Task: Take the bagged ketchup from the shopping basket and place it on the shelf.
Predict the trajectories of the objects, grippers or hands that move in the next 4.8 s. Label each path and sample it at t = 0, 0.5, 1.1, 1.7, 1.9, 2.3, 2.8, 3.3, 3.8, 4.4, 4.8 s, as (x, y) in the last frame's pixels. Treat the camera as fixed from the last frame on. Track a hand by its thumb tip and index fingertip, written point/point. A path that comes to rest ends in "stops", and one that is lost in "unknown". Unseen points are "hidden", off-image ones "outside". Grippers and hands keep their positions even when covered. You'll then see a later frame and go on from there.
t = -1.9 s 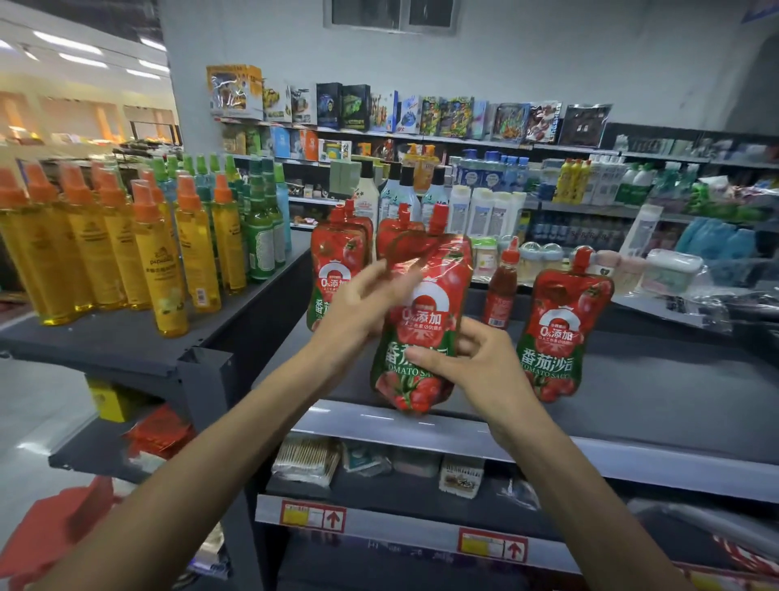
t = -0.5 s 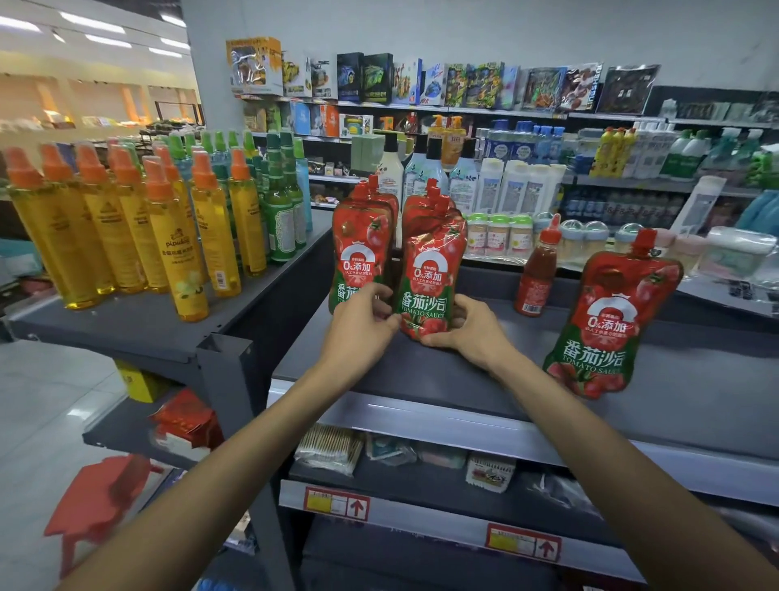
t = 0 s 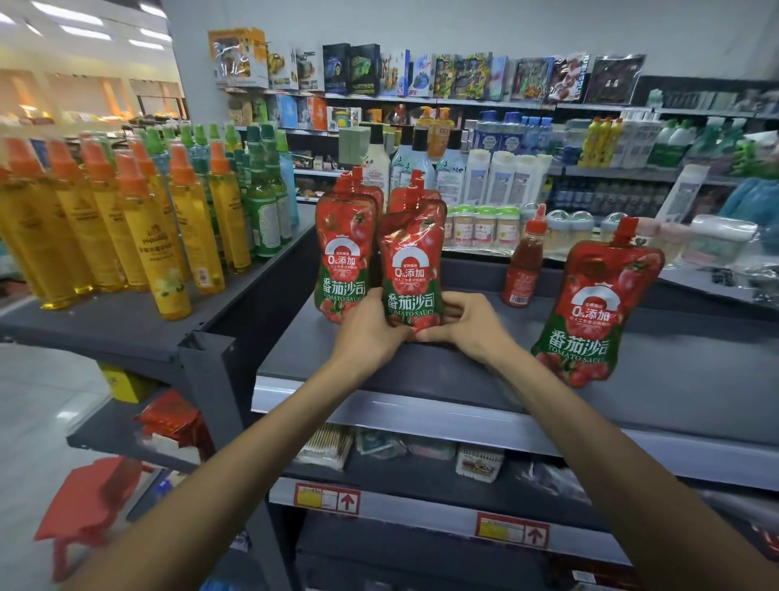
red and green ketchup pouch: (413, 268) (425, 259) (449, 283) (418, 267) (414, 273) (414, 274) (411, 265) (410, 263) (409, 261) (412, 254) (412, 254)
left hand: (415, 326)/(395, 296) (419, 321)/(411, 302) (441, 312)/(442, 297) (400, 330)/(379, 296) (393, 335)/(377, 304) (379, 316)/(365, 297) (369, 307)/(321, 281) (360, 307)/(321, 284) (362, 307)/(322, 282) (356, 310)/(305, 286) (505, 355)/(492, 324)
right hand: (417, 342)/(421, 309) (428, 334)/(431, 304) (434, 271)/(434, 264) (408, 258)/(412, 250) (403, 266)/(409, 256) (401, 337)/(417, 301) (404, 322)/(427, 296) (403, 319)/(425, 298) (400, 321)/(424, 298) (416, 337)/(436, 301) (556, 365)/(570, 355)

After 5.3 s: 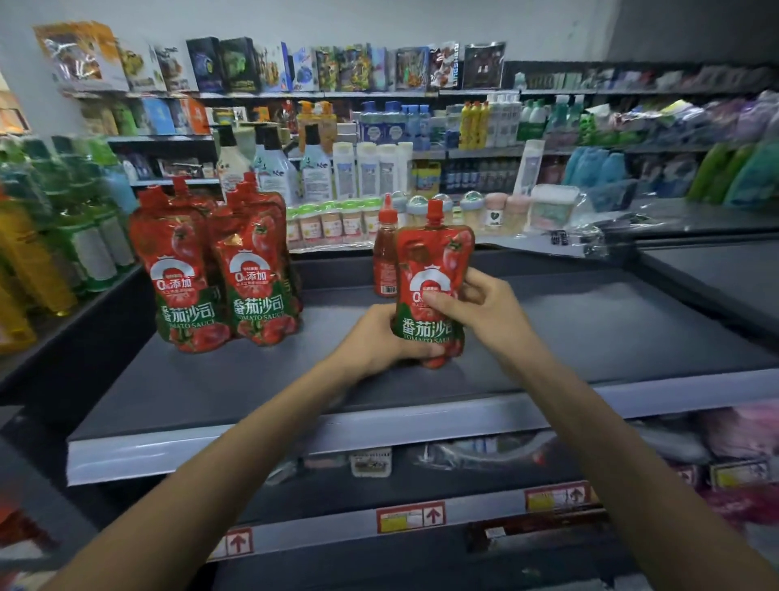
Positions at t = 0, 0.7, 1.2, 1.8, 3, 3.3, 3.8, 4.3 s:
red and green ketchup pouch: (431, 292) (207, 319) (163, 309) (181, 301) (180, 296) (176, 308) (176, 308) hidden
left hand: (438, 355)/(430, 329) (220, 369)/(213, 333) (168, 351)/(150, 326) (177, 363)/(161, 344) (167, 345)/(147, 325) (101, 351)/(74, 329) outside outside
right hand: (426, 302)/(433, 278) (199, 319)/(206, 305) (148, 316)/(168, 292) (185, 363)/(199, 339) (187, 360)/(201, 336) (203, 361)/(223, 322) outside outside

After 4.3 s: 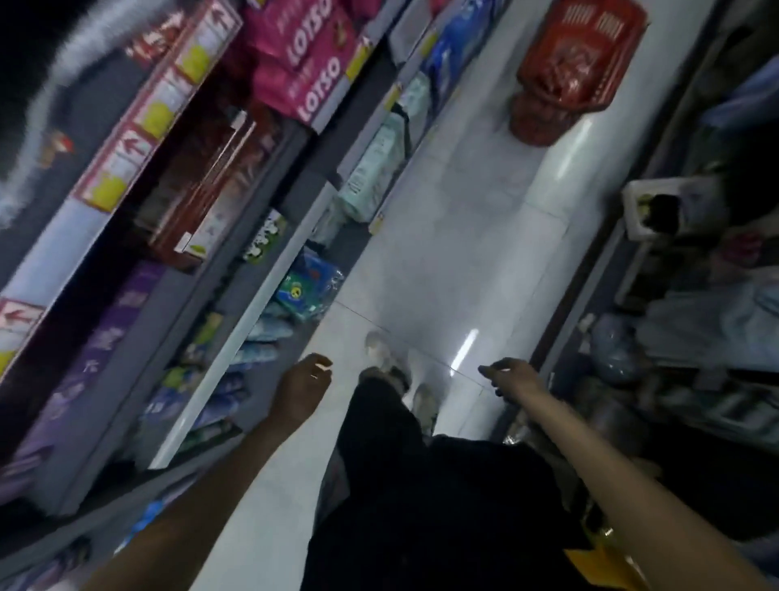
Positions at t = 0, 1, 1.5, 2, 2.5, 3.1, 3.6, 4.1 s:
red and green ketchup pouch: hidden hidden hidden hidden (568, 66) (564, 69) (587, 37) (570, 62)
left hand: (324, 380)/(333, 371) (573, 51)/(573, 58) (510, 46)/(513, 49) (557, 24)/(554, 31) (547, 50)/(540, 31) (542, 55)/(538, 32) (569, 57)/(572, 28) (575, 63)/(570, 65)
right hand: (476, 369)/(486, 376) (638, 200)/(638, 204) (678, 2)/(668, 17) (634, 18)/(627, 26) (565, 73)/(566, 79) (565, 77)/(565, 81) (591, 39)/(585, 46) (600, 23)/(592, 37)

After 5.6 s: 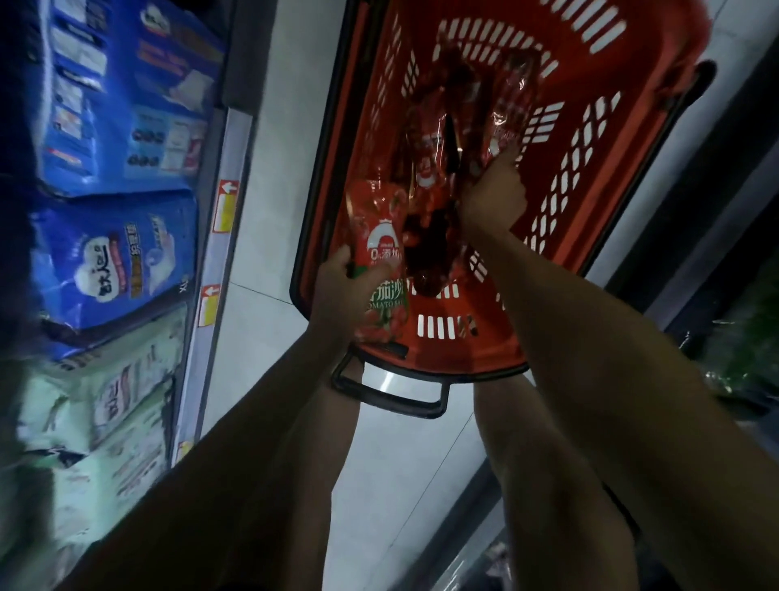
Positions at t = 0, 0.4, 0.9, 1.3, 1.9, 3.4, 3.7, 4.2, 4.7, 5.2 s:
red and green ketchup pouch: (379, 258) (373, 283) hidden hidden hidden hidden hidden hidden hidden hidden
red and green ketchup pouch: (506, 116) (502, 208) hidden hidden hidden hidden hidden hidden hidden hidden
left hand: (395, 264)/(376, 250) (397, 291)/(374, 263) unknown
right hand: (488, 173)/(520, 148) (525, 239)/(534, 237) unknown

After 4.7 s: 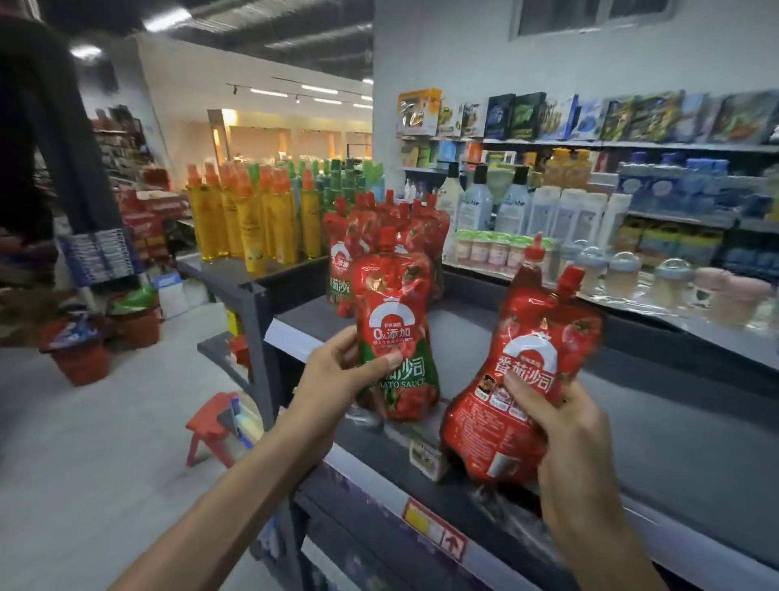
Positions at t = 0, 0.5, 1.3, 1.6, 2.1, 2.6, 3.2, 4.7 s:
red and green ketchup pouch: (394, 335) (483, 300) (499, 305) (505, 307) stops
red and green ketchup pouch: (521, 384) (497, 339) (408, 284) (360, 272) (359, 278) (356, 266) (381, 266) (385, 273)
left hand: (400, 359)/(388, 331) (483, 325)/(483, 300) (390, 311)/(419, 300) (367, 332)/(377, 307) (330, 330)/(348, 281) (351, 328)/(357, 296) (338, 352)/(344, 335) (348, 293)/(336, 273)
right hand: (505, 378)/(510, 363) (498, 343)/(519, 336) (409, 296)/(434, 286) (360, 274)/(389, 258) (364, 282)/(381, 256) (345, 289)/(369, 269) (375, 281)/(399, 265) (374, 313)/(401, 298)

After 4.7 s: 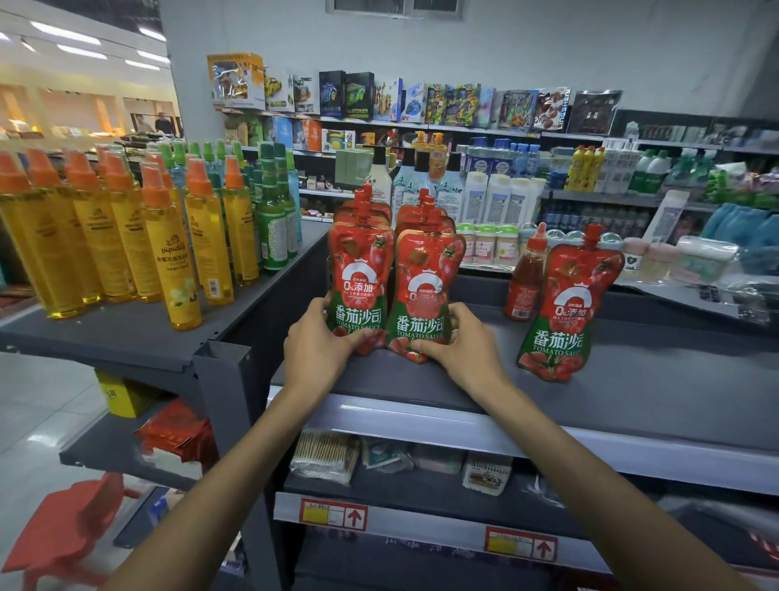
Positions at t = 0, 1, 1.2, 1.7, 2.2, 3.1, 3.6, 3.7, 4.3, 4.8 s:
red and green ketchup pouch: (570, 311) (570, 311) (570, 311) (565, 310) (563, 318) (360, 309) (354, 308) (352, 309) (353, 308) (357, 304)
left hand: (376, 328)/(336, 303) (373, 333)/(323, 305) (382, 352)/(354, 321) (575, 362)/(537, 320) (561, 377)/(550, 345) (356, 358)/(344, 325) (332, 314)/(325, 307) (327, 289)/(327, 287) (332, 260)/(344, 277) (345, 354)/(336, 326)
right hand: (410, 344)/(434, 318) (417, 346)/(444, 322) (437, 357)/(460, 324) (594, 335)/(615, 327) (581, 306)/(579, 298) (359, 299)/(367, 291) (355, 344)/(373, 321) (346, 359)/(370, 331) (351, 366)/(369, 350) (356, 360)/(372, 344)

